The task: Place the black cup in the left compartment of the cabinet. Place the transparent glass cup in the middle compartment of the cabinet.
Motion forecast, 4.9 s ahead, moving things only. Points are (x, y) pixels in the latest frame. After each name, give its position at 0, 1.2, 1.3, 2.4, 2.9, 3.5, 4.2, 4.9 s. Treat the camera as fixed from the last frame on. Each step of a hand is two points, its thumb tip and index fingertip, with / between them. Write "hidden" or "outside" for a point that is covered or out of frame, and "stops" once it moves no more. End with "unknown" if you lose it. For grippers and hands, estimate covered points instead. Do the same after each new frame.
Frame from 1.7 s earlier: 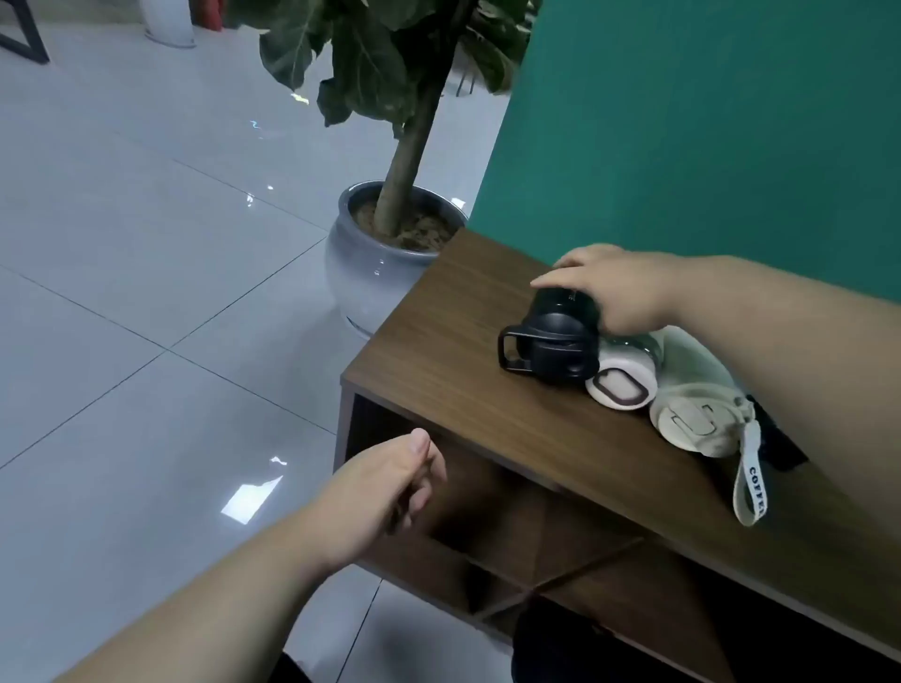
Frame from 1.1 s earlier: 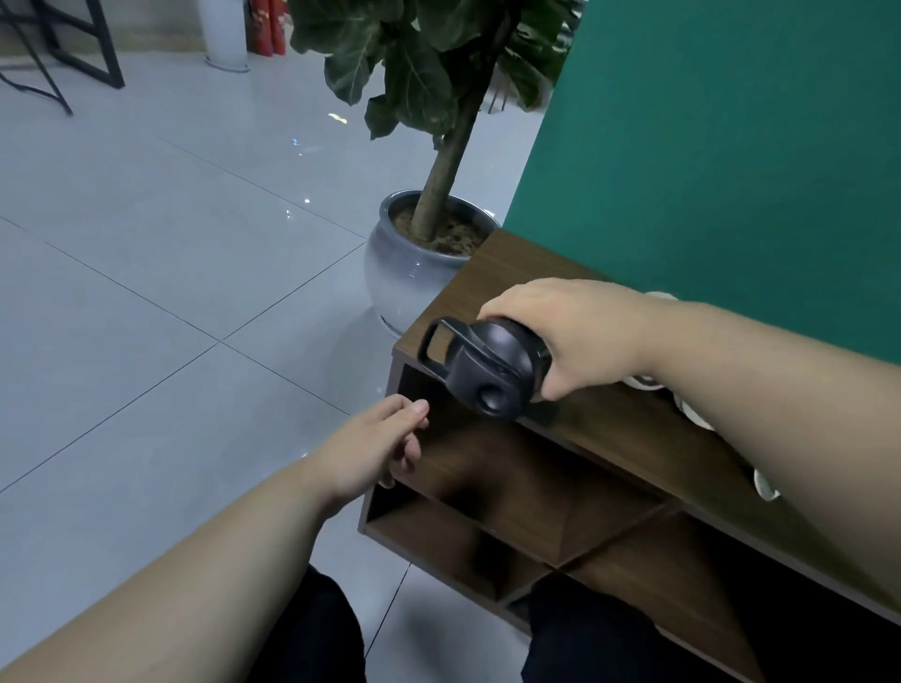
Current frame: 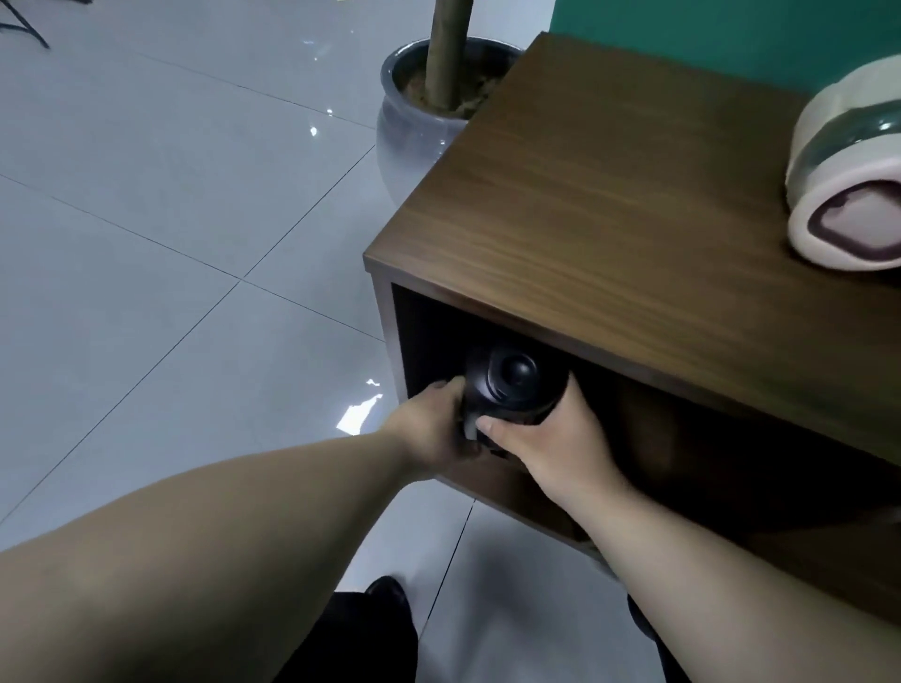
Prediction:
glass cup with pink lid and cream sleeve: (852, 169) (852, 169) (852, 169) (852, 169) (852, 169) (849, 144) (895, 587) (627, 482)
left hand: (485, 453)/(480, 412) (471, 426)/(457, 392) (470, 426)/(456, 393) (509, 483)/(476, 486) (677, 499)/(636, 491) (684, 492)/(648, 474) (696, 676)/(712, 464) (594, 539)/(598, 460)
right hand: (478, 433)/(514, 370) (460, 429)/(521, 375) (461, 430)/(522, 375) (611, 517)/(587, 454) outside (762, 186)/outside outside (610, 531)/(655, 422)

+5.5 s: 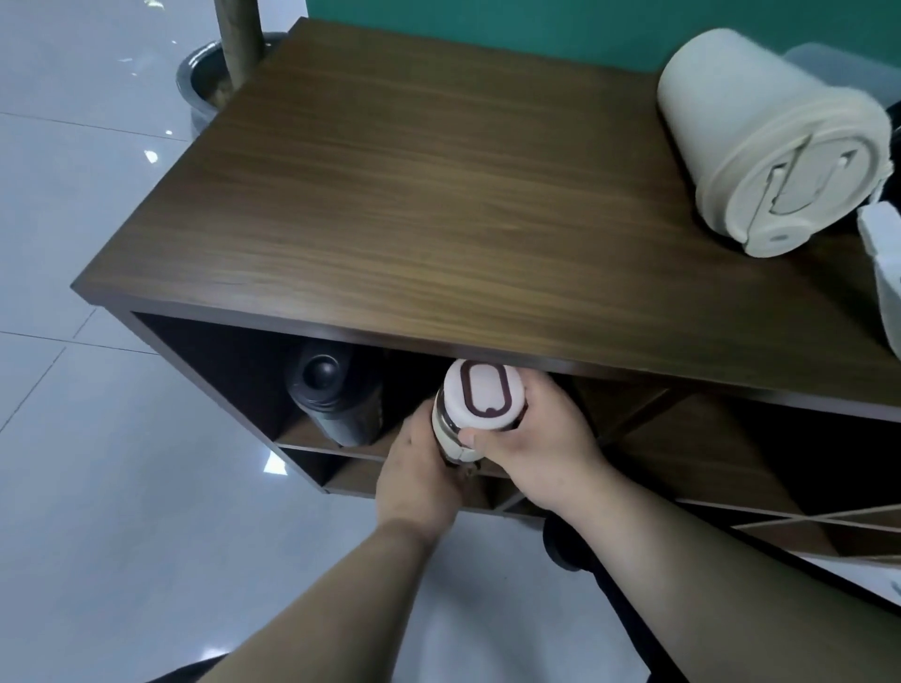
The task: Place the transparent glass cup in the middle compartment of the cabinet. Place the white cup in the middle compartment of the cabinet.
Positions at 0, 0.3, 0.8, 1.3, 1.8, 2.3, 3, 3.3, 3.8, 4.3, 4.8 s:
white coffee cup with strap: (771, 141) (771, 141) (771, 141) (771, 141) (771, 141) (771, 141) (786, 93) (826, 130) outside (782, 500) (732, 449)
left hand: (474, 459)/(448, 400) (466, 461)/(438, 396) (463, 464)/(435, 407) (465, 464)/(440, 412) (469, 491)/(412, 408) (529, 524)/(501, 481) outside/(836, 375) (871, 538)/(840, 499) (785, 669)/(730, 495) (688, 556)/(653, 475) (684, 499)/(649, 434)
right hand: (463, 441)/(469, 407) (463, 429)/(476, 379) (460, 436)/(482, 378) (462, 440)/(485, 385) (455, 494)/(497, 379) (642, 528)/(644, 484) (668, 207)/(804, 70) (744, 252)/(896, 62) unknown

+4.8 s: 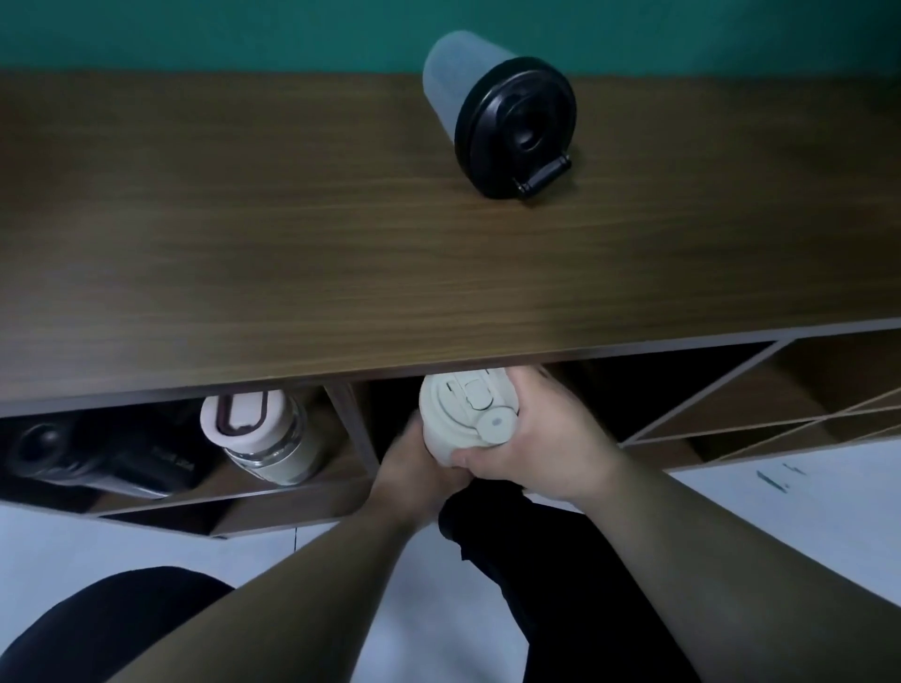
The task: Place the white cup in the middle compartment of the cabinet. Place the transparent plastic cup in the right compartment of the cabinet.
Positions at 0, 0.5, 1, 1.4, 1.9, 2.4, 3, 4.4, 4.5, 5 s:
translucent plastic cup with black lid: (498, 113) (498, 113) (498, 113) (498, 113) (498, 113) (498, 113) (483, 103) (647, 449) (635, 448) (585, 415)
left hand: (490, 461)/(463, 407) (475, 447)/(447, 407) (463, 455)/(427, 411) (457, 452)/(443, 409) (472, 455)/(444, 403) (441, 493)/(439, 461) (452, 395)/(467, 390) (633, 523)/(611, 432) (622, 508)/(599, 425) (574, 455)/(558, 405)
right hand: (449, 463)/(464, 380) (440, 445)/(450, 386) (438, 441)/(460, 363) (433, 433)/(482, 363) (438, 444)/(489, 361) (520, 473)/(491, 429) (456, 149)/(614, 81) (661, 525)/(730, 376) (634, 502)/(700, 382) (587, 455)/(603, 360)

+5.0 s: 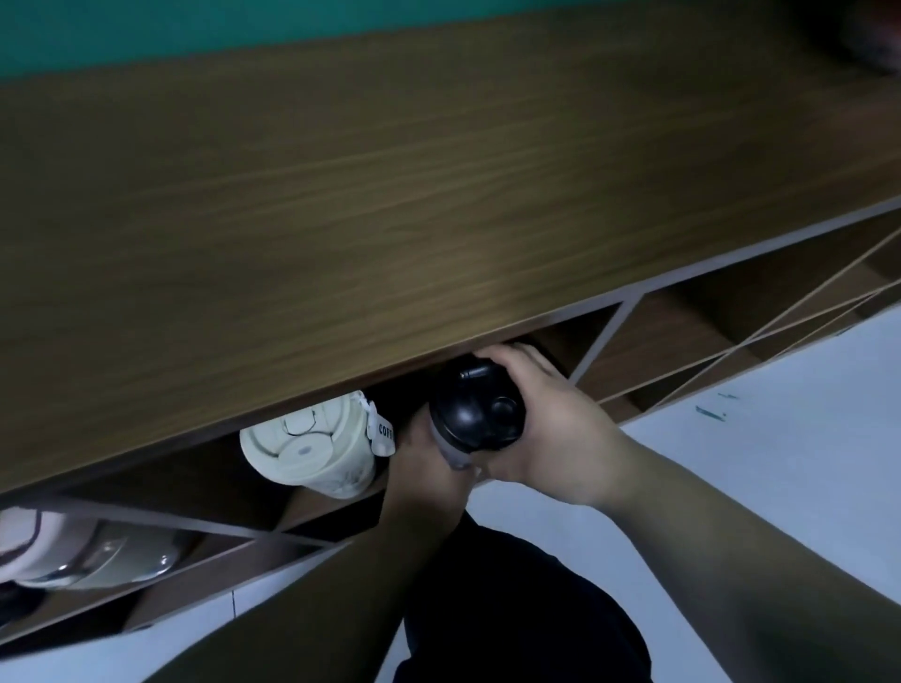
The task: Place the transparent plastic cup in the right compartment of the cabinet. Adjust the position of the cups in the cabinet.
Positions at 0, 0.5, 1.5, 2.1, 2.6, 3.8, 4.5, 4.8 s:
glass cup with pink lid and cream sleeve: (77, 552) (77, 552) (77, 552) (77, 552) (77, 552) (77, 552) (77, 552) (57, 532)
left hand: (480, 455)/(455, 404) (482, 429)/(451, 400) (483, 444)/(454, 392) (487, 452)/(456, 398) (380, 576)/(382, 579) (337, 483)/(303, 419) outside/(62, 634) (96, 600)/(35, 535)
right hand: (465, 468)/(468, 353) (460, 436)/(460, 357) (449, 439)/(480, 336) (452, 444)/(490, 329) (394, 485)/(439, 339) (264, 473)/(311, 393) outside outside/(57, 487)

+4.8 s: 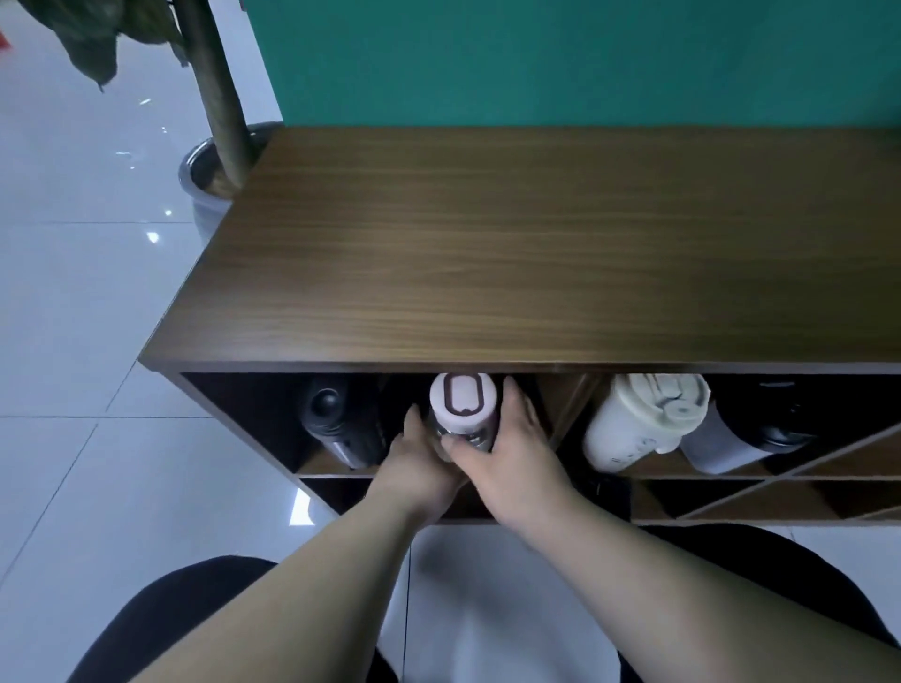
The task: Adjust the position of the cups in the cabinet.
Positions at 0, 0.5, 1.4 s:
glass cup with pink lid and cream sleeve: (462, 413) (461, 412) (467, 395)
left hand: (489, 464)/(421, 413) (472, 451)/(443, 435) (318, 499)/(290, 464)
right hand: (442, 443)/(486, 383) (434, 417)/(463, 387) (351, 453)/(387, 366)

